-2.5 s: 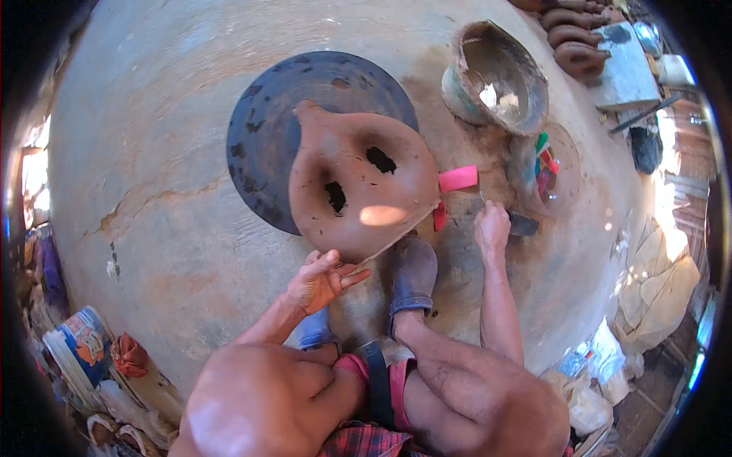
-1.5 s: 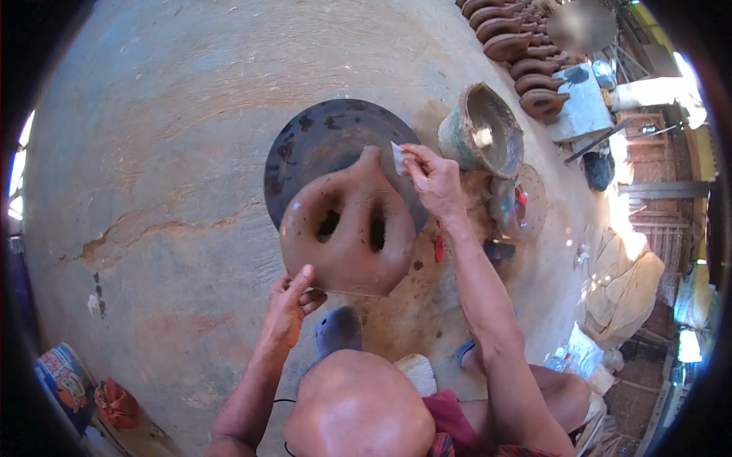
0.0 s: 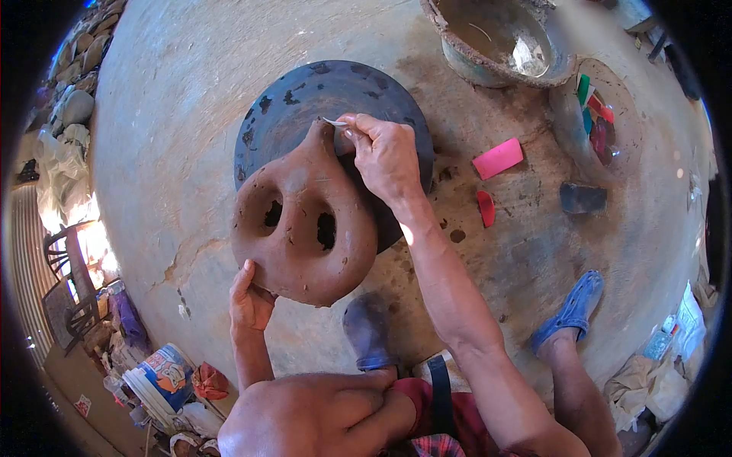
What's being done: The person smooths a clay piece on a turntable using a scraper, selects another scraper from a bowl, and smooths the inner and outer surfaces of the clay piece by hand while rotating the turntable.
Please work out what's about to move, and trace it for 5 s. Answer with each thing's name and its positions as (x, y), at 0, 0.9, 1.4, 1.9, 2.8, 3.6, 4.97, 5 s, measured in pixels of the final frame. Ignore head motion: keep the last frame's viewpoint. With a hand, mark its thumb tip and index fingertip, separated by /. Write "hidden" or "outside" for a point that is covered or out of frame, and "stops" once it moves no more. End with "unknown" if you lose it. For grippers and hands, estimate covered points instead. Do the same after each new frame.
brown clay vessel with two holes: (304, 222) (319, 217) (327, 222) (326, 220) (346, 212) (365, 205) (376, 183) (377, 183)
round black turntable: (334, 154) (334, 153) (322, 154) (320, 158) (330, 160) (330, 163) (321, 166) (321, 165)
small white plastic scraper: (335, 122) (324, 110) (352, 185) (302, 136) (351, 165) (418, 187) (435, 211) (432, 222)
left hand: (244, 260)/(262, 247) (253, 266)/(271, 253) (289, 277)/(305, 260) (289, 275)/(305, 256) (303, 276)/(324, 262) (328, 277)/(346, 268) (406, 265)/(402, 243) (407, 264)/(403, 243)
right hand: (348, 129)/(342, 118) (353, 118)/(341, 108) (377, 170)/(351, 171) (333, 128)/(306, 127) (388, 153)/(355, 149) (450, 192)/(424, 185) (463, 218)/(453, 206) (462, 229)/(451, 216)

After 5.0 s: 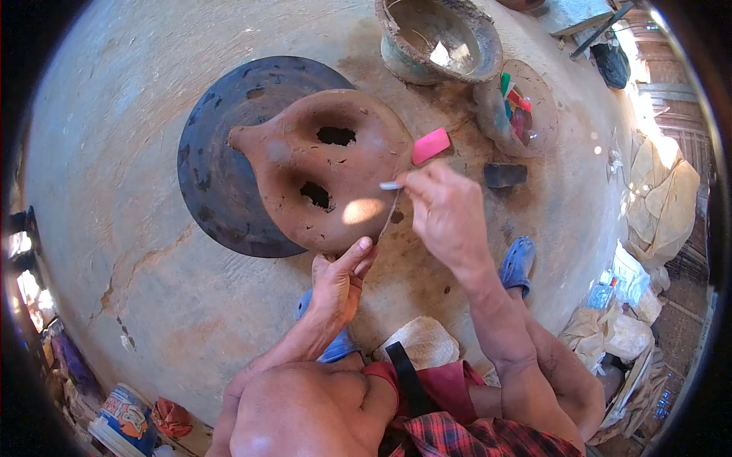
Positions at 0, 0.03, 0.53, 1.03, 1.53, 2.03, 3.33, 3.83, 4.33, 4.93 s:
brown clay vessel with two holes: (327, 169) (328, 169) (327, 158) (330, 155) (328, 149) (327, 150) (341, 150) (333, 150) (336, 149) (324, 137)
round black turntable: (274, 155) (274, 155) (279, 156) (279, 155) (290, 154) (291, 153) (321, 153) (322, 152) (324, 150) (288, 151)
small white plastic scraper: (391, 185) (390, 195) (412, 113) (389, 195) (429, 223) hidden (434, 130) (400, 204) (400, 141) hidden
left hand: (365, 241)/(353, 225) (365, 240)/(354, 224) (374, 237)/(369, 215) (351, 218)/(370, 207) (372, 235)/(388, 210) (353, 220)/(366, 209) (348, 217)/(364, 208) (333, 221)/(353, 212) (340, 217)/(353, 205) (370, 196)/(384, 190)
right hand: (417, 189)/(407, 180) (417, 198)/(406, 188) (432, 122)/(423, 111) (411, 205)/(399, 191) (430, 226)/(429, 221) (411, 104)/(393, 94) (440, 138)/(439, 129) (411, 212)/(412, 203) (405, 161)/(411, 146) (389, 77)/(377, 74)

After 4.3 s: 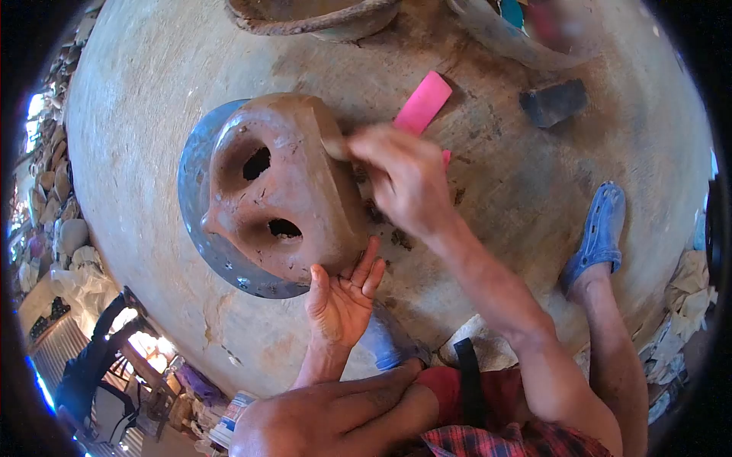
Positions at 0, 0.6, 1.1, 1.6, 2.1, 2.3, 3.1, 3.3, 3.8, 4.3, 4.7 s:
brown clay vessel with two holes: (282, 190) (259, 187) (247, 185) (245, 166) (246, 153) (250, 146) (196, 174) (185, 181) (193, 175) (178, 192) (188, 184)
round black turntable: (269, 200) (246, 212) (238, 218) (241, 216) (243, 216) (253, 210) (229, 223) (226, 224) (237, 220) (225, 227) (237, 222)
small white plastic scraper: (337, 147) hidden hidden (318, 206) (291, 134) (280, 203) (235, 180) (218, 220) (200, 125) (222, 236) (264, 197)
left hand: (305, 269)/(339, 232) (328, 236)/(362, 205) (305, 237)/(347, 197) (290, 204)/(343, 151) (220, 252)/(177, 239) (256, 245)/(200, 226) (252, 277)/(222, 241) (240, 287)/(229, 243) (262, 257)/(229, 240) (240, 286)/(233, 242) (267, 265)/(231, 245)
right hand: (363, 165)/(353, 148) (257, 96)/(248, 101) (315, 186)/(280, 176) (347, 206)/(314, 195) (316, 148)/(292, 129) (303, 221)/(279, 201) (256, 195)/(231, 176) (238, 235)/(214, 221) (217, 120)/(199, 117) (240, 245)/(219, 233) (275, 193)/(259, 181)

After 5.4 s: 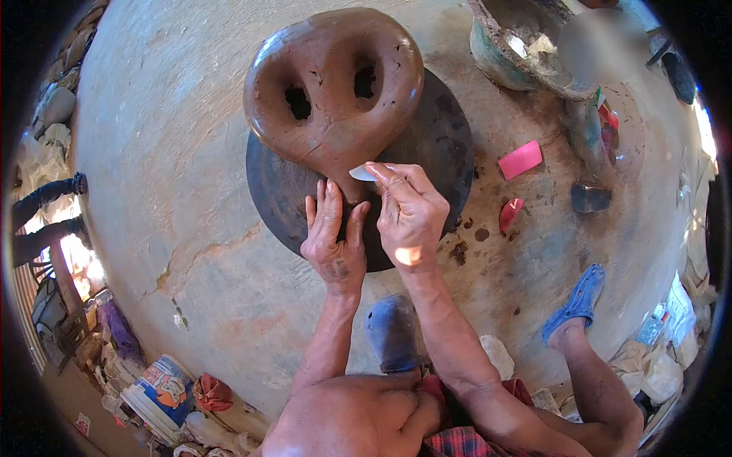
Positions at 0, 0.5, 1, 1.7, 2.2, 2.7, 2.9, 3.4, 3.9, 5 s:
brown clay vessel with two holes: (333, 94) (334, 94) (334, 94) (333, 98) (325, 94) (333, 94) (335, 93) (373, 96) (373, 96) (352, 91)
small white plastic scraper: (364, 173) (383, 242) (413, 152) (384, 226) (407, 25) (342, 169) (362, 243) (606, 122) (599, 79) (383, 98)
left hand: (362, 204)/(335, 180) (368, 233)/(347, 202) (354, 226)/(317, 198) (364, 221)/(340, 193) (370, 239)/(320, 217) (369, 215)/(316, 180) (372, 224)/(298, 186) (286, 202)/(251, 149) (319, 213)/(260, 168) (321, 219)/(271, 202)
right hand: (384, 179)/(374, 158) (403, 240)/(379, 236) (420, 159)/(420, 141) (405, 223)/(379, 216) (430, 35)/(416, 19) (355, 194)/(342, 169) (393, 232)/(379, 219) (611, 125)/(614, 119) (608, 78)/(603, 68) (417, 103)/(388, 90)

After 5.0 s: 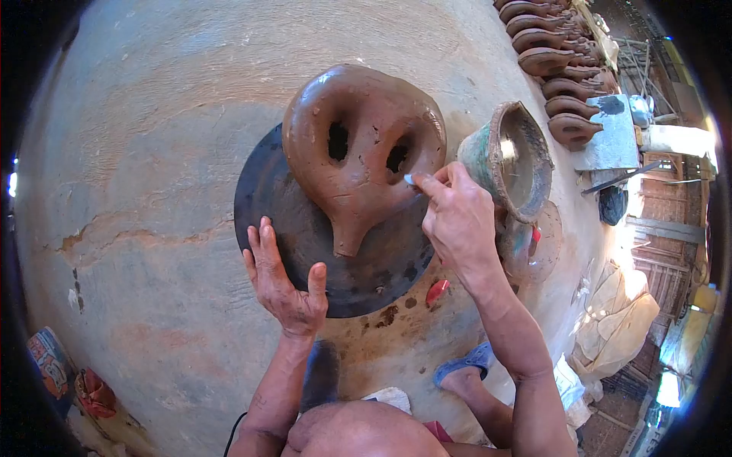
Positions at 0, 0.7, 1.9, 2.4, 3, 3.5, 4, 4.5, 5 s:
brown clay vessel with two holes: (364, 149) (367, 150) (345, 150) (325, 203) (373, 266) (379, 260) (394, 248) (405, 237) (410, 219)
round black turntable: (337, 215) (339, 215) (341, 218) (351, 205) (345, 201) (340, 204) stops
small white plastic scraper: (411, 179) (424, 149) (380, 162) (366, 218) (348, 289) (377, 278) (399, 274) (416, 288) (402, 283)
left hand: (324, 262)/(268, 224) (250, 203)/(235, 191) (267, 261)/(244, 248) (362, 331)/(349, 311) (300, 337)/(299, 290) (267, 271)/(276, 261) (292, 292)/(295, 275) (318, 302)/(316, 288) (352, 307)/(362, 317)
right hand: (436, 197)/(418, 175) (447, 162)/(424, 145) (395, 172)/(387, 158) (335, 204)/(323, 192) (386, 300)/(359, 281) (392, 304)/(371, 281) (423, 298)/(409, 276) (423, 307)/(405, 287) (404, 295)/(408, 291)

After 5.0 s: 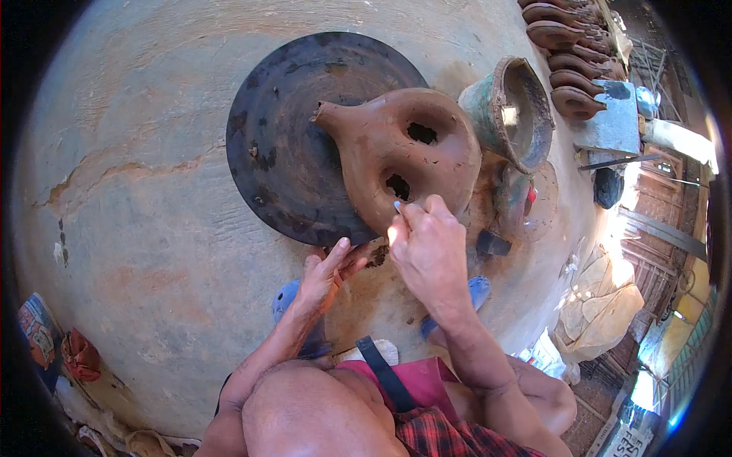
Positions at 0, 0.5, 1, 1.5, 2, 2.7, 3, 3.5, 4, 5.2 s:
brown clay vessel with two holes: (406, 158) (405, 165) (391, 171) (361, 197) (352, 191) (343, 198) (340, 196) (364, 194) (363, 195) (345, 198)
small white plastic scraper: (398, 207) (385, 163) (346, 218) (327, 223) (301, 256) (387, 160) (388, 164) (422, 205) (405, 218) (361, 167)
left hand: (343, 238)/(352, 250) (334, 238)/(333, 227) (302, 226)/(304, 212) (263, 206)/(268, 197) (257, 198)/(255, 183) (241, 173)/(242, 162) (240, 169)/(241, 158) (264, 206)/(265, 195) (264, 209)/(264, 199) (247, 192)/(249, 180)
right hand: (400, 218)/(404, 217) (399, 173)/(397, 151) (371, 231)/(341, 220) (361, 243)/(328, 235) (329, 266)/(308, 259) (417, 165)/(391, 158) (410, 180)/(384, 179) (438, 225)/(425, 207) (412, 209)/(409, 206) (384, 187)/(371, 165)

